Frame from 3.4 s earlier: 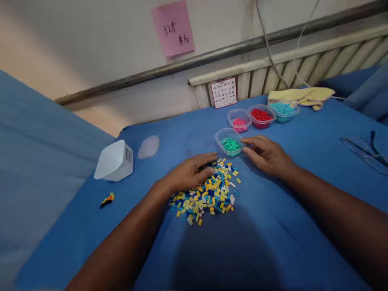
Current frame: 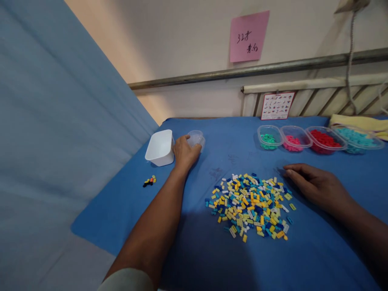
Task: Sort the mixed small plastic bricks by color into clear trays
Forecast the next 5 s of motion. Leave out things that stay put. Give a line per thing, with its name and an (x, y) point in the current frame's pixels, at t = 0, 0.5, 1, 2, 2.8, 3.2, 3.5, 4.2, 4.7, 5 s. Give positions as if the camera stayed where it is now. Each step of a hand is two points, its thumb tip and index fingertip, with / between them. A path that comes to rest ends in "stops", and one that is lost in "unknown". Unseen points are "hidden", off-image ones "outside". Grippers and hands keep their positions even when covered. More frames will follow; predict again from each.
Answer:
empty clear plastic tray: (195, 140) (252, 158) (315, 164) (296, 166) (305, 172) stops
pile of mixed small bricks: (252, 205) (252, 205) (252, 205) (258, 205) (249, 202) (252, 203) (252, 203) (249, 200) (254, 190) (253, 191)
left hand: (196, 146)/(189, 137) (243, 177)/(251, 154) (246, 164)/(244, 149) (264, 185)/(260, 169) (224, 201)/(228, 189) (223, 198)/(225, 191) (224, 215)/(227, 209) (228, 238)/(235, 234) (239, 188)/(238, 191) (240, 193)/(240, 199)
right hand: (287, 173)/(282, 170) (299, 162)/(291, 158) (329, 161)/(329, 153) (310, 171)/(304, 158) (288, 220)/(278, 212) (281, 216)/(274, 206) (278, 238)/(280, 240) (263, 265)/(265, 280) (265, 213)/(255, 208) (268, 209)/(254, 207)

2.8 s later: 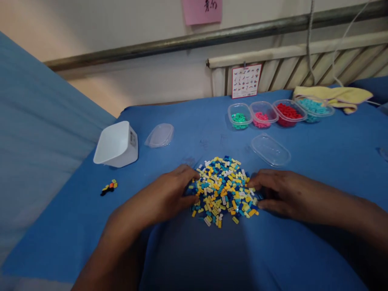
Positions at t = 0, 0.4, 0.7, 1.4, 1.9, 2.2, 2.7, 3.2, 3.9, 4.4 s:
pile of mixed small bricks: (223, 190) (223, 192) (224, 192) (223, 188) (225, 179) (224, 180) (225, 182) (230, 184) (225, 186) (225, 187)
left hand: (196, 197)/(200, 183) (195, 194)/(197, 185) (198, 211)/(200, 204) (202, 234)/(210, 227) (210, 180)/(211, 182) (211, 185)/(212, 190) (216, 196)/(216, 197) (225, 203)/(228, 190) (232, 224)/(228, 179) (234, 221)/(223, 171)
right hand: (257, 201)/(249, 195) (251, 200)/(244, 191) (250, 221)/(251, 222) (236, 252)/(239, 264) (235, 201)/(225, 198) (239, 196)/(226, 197) (242, 204)/(233, 204) (244, 189)/(233, 183) (245, 232)/(223, 196) (240, 227)/(225, 181)

